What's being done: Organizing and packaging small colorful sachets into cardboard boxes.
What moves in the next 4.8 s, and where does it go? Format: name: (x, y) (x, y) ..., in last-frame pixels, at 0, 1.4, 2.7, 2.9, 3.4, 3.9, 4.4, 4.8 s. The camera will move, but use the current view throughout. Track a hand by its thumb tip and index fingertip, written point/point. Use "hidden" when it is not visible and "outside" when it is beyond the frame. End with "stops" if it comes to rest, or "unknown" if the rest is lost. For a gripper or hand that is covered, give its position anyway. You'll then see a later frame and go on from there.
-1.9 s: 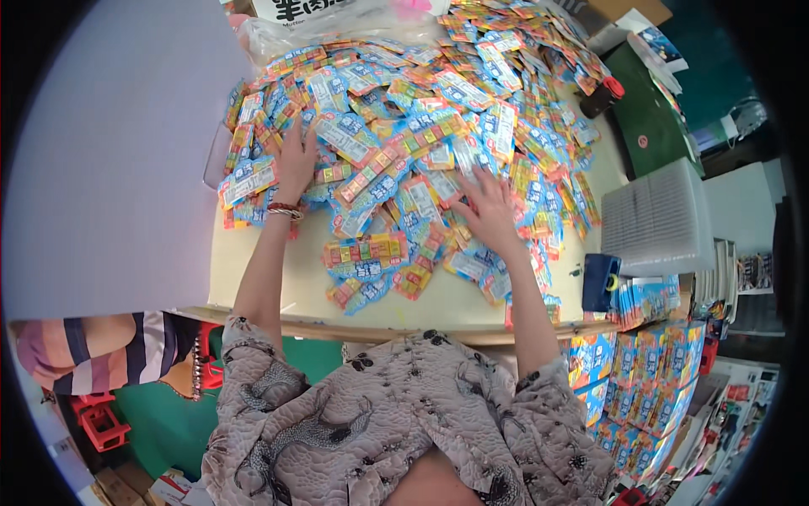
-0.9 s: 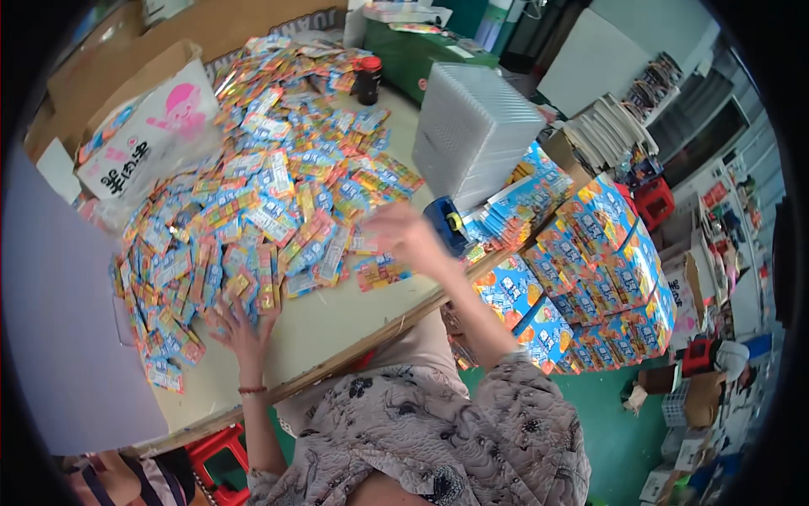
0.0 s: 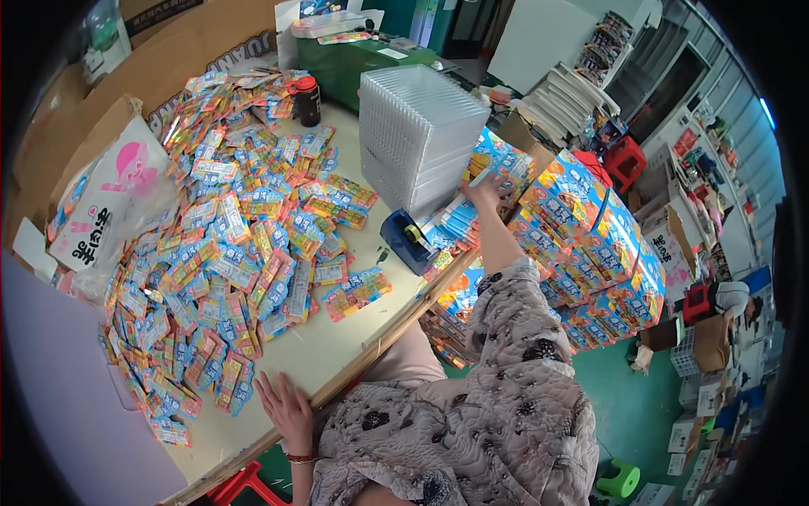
white and blue cardboard display box: (493, 171) (261, 304) (308, 305) (303, 319) (266, 334) (269, 323) (260, 331) (259, 330)
left hand: (295, 392)/(279, 375) (265, 296)/(242, 288) (282, 339)/(287, 311) (262, 377)/(263, 371) (298, 374)/(274, 371) (312, 372)/(295, 366) (299, 372)/(291, 362) (288, 372)/(282, 362)
right hand: (462, 183)/(499, 171) (327, 354)/(293, 319) (333, 316)/(328, 303) (333, 283)/(330, 271) (299, 302)/(283, 296) (292, 324)/(269, 328) (456, 120)/(457, 115) (457, 117)/(454, 116)

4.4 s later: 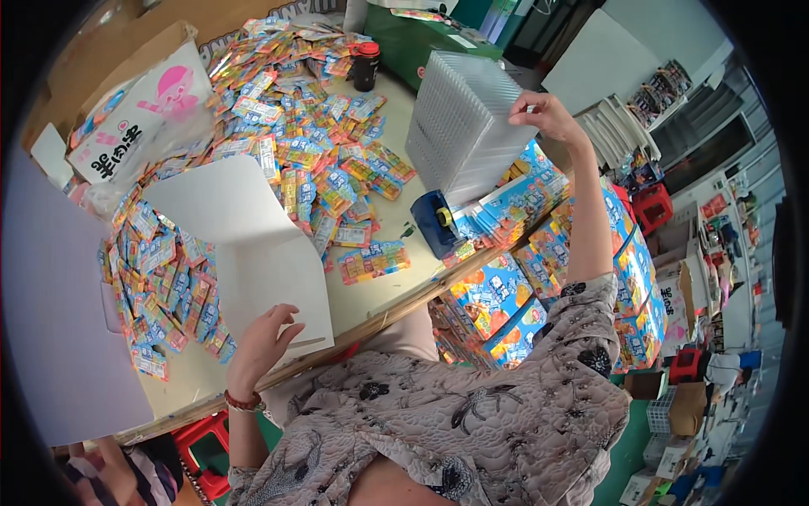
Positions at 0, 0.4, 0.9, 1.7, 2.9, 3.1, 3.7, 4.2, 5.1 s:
clear ridged plastic tray: (474, 86) (474, 86) (472, 86) (475, 85) (478, 83) (480, 87) (482, 88) (466, 90) (563, 88)
left hand: (300, 328)/(293, 316) (289, 325)/(285, 314) (300, 313)/(301, 306) (488, 149)/(508, 123) (486, 115)/(468, 110) (475, 106)/(475, 113) (484, 113)/(477, 113) (477, 117)/(461, 110) (437, 144)/(443, 140)
right hand: (511, 118)/(513, 114) (513, 116)/(510, 115) (511, 101)/(513, 107) (510, 113)/(510, 111) (498, 115)/(500, 113) (495, 116)/(491, 115) (494, 117)/(491, 116) (518, 96)/(510, 83) (602, 86)/(596, 83)

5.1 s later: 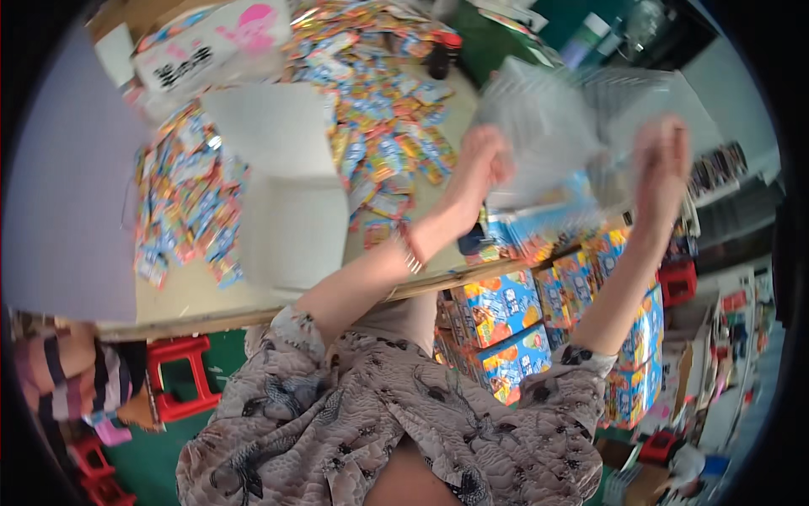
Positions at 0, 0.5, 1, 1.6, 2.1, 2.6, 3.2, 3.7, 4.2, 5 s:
white and blue cardboard display box: (293, 218) (293, 218) (268, 242) (162, 269) stops
clear ridged plastic tray: (626, 126) (302, 234) (276, 257) (168, 278) (172, 269) stops
stack of colorful sachets: hidden hidden hidden (181, 272) (181, 272) (236, 268) (236, 259) (229, 256) (249, 265) (284, 274)
left hand: (495, 138)/(502, 138) (218, 253)/(206, 233) (228, 279)/(221, 260) (149, 309)/(143, 299) (135, 291)/(116, 286) (281, 294)/(261, 246) (263, 246)/(269, 251) (267, 251)/(262, 245) (261, 261)/(271, 251) (303, 299)/(302, 263)
right hand: (662, 129)/(657, 125) (305, 174)/(296, 167) (348, 193)/(335, 185) (258, 281)/(239, 271) (312, 243)/(301, 214) (333, 244)/(351, 205) (293, 272)/(328, 229) (304, 283)/(304, 252) (316, 270)/(313, 258) (333, 282)/(327, 253)

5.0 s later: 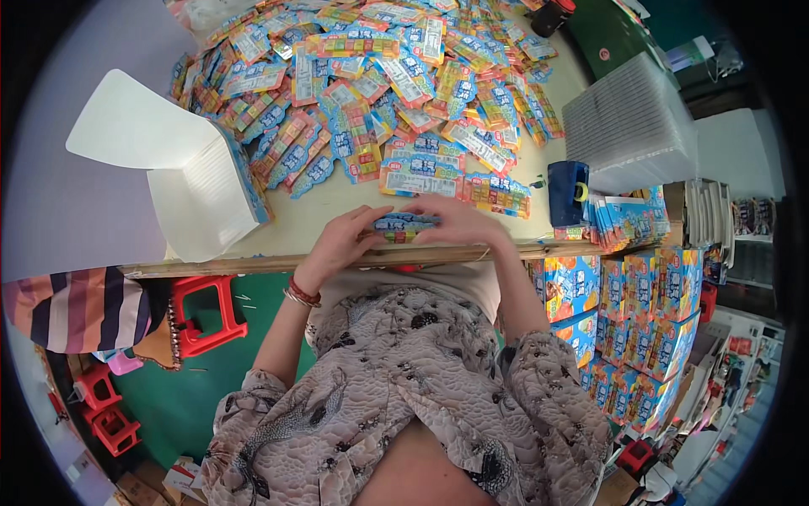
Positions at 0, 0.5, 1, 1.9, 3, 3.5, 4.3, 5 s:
stack of colorful sachets: (402, 228) (387, 241) (378, 244) (385, 228) (353, 226) (353, 226) (357, 227) (349, 225)
left hand: (379, 242)/(385, 202) (368, 248)/(368, 228) (365, 247)/(365, 230) (376, 225)/(365, 180) (365, 245)/(352, 204) (362, 232)/(344, 191) (364, 248)/(354, 207) (366, 245)/(331, 185)
right hand: (418, 229)/(412, 194) (436, 204)/(433, 160) (428, 183)/(422, 181) (406, 212)/(393, 209) (400, 178)/(401, 135) (394, 206)/(385, 196) (443, 169)/(431, 149) (330, 180)/(331, 174)

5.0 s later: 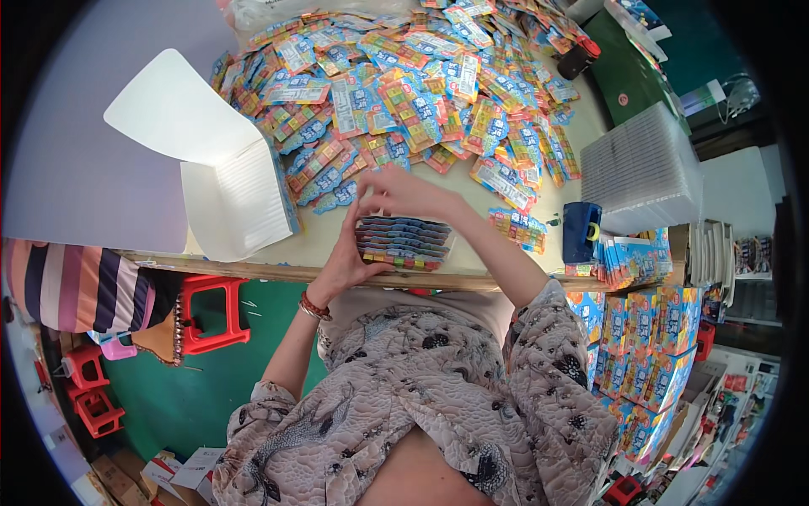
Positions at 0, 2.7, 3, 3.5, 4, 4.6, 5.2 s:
stack of colorful sachets: (403, 243) (389, 248) (385, 249) (395, 243) (402, 240) (401, 242) (405, 235)
left hand: (393, 266)/(366, 204) (383, 269)/(369, 215) (377, 265)/(368, 215) (383, 270)/(370, 215) (389, 268)/(377, 213) (386, 271)/(377, 217) (390, 267)/(374, 200)
right hand: (367, 199)/(367, 193) (404, 224)/(404, 225) (390, 223)/(400, 226) (546, 221)/(546, 213) (661, 236)/(671, 234) (449, 168)/(443, 158) (434, 122)/(440, 102)

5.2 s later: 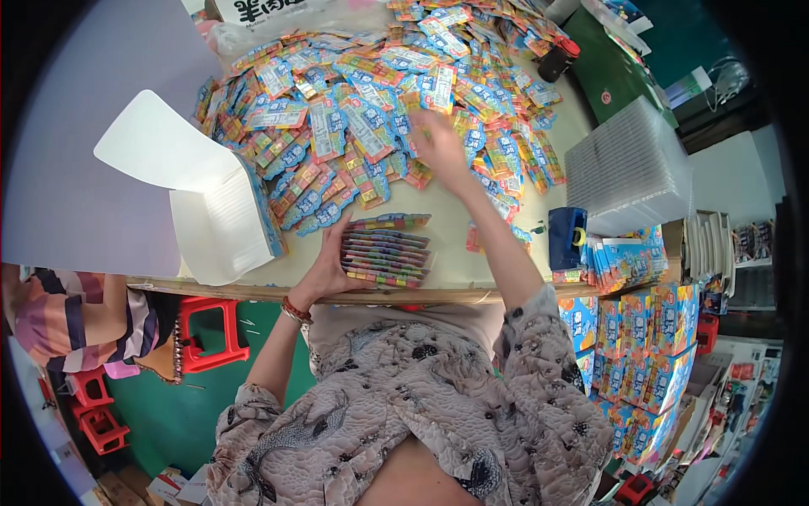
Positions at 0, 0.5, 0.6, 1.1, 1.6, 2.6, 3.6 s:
left hand: (373, 284)/(354, 219) (372, 281)/(360, 223) (373, 283)/(361, 223) (378, 283)/(344, 206) (383, 273)/(347, 202) (380, 275)/(354, 209) (381, 275)/(363, 210)
right hand: (409, 138)/(414, 118) (407, 177)/(392, 138) (414, 177)/(398, 143) (442, 232)/(429, 213) (437, 239)/(435, 206) (430, 241)/(432, 210) (436, 234)/(437, 211)

